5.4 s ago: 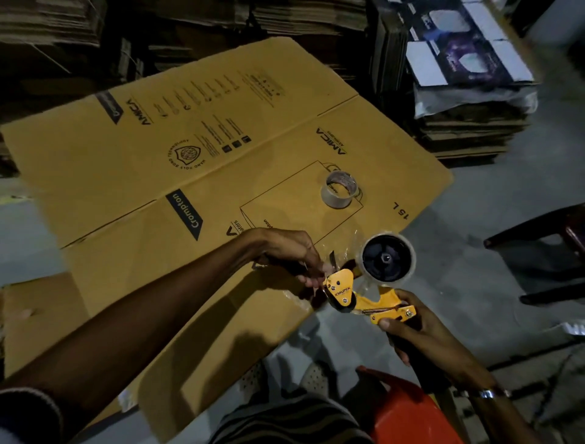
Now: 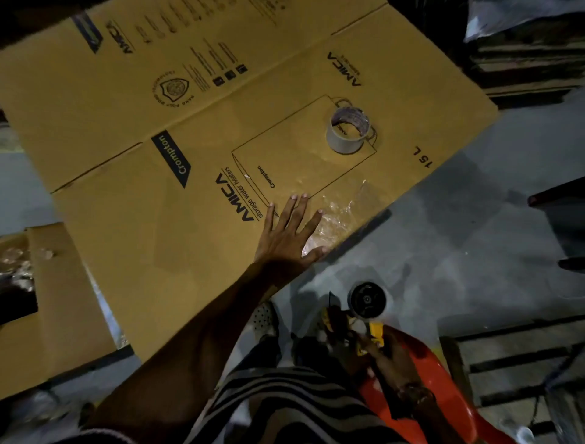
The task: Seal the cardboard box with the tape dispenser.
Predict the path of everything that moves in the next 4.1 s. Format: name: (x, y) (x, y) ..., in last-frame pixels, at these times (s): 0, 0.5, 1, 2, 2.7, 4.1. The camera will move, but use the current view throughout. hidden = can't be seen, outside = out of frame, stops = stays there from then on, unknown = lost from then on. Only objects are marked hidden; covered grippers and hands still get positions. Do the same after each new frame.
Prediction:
yellow and black tape dispenser: hidden (374, 307) (371, 282) (308, 165) (310, 85) (254, 83)

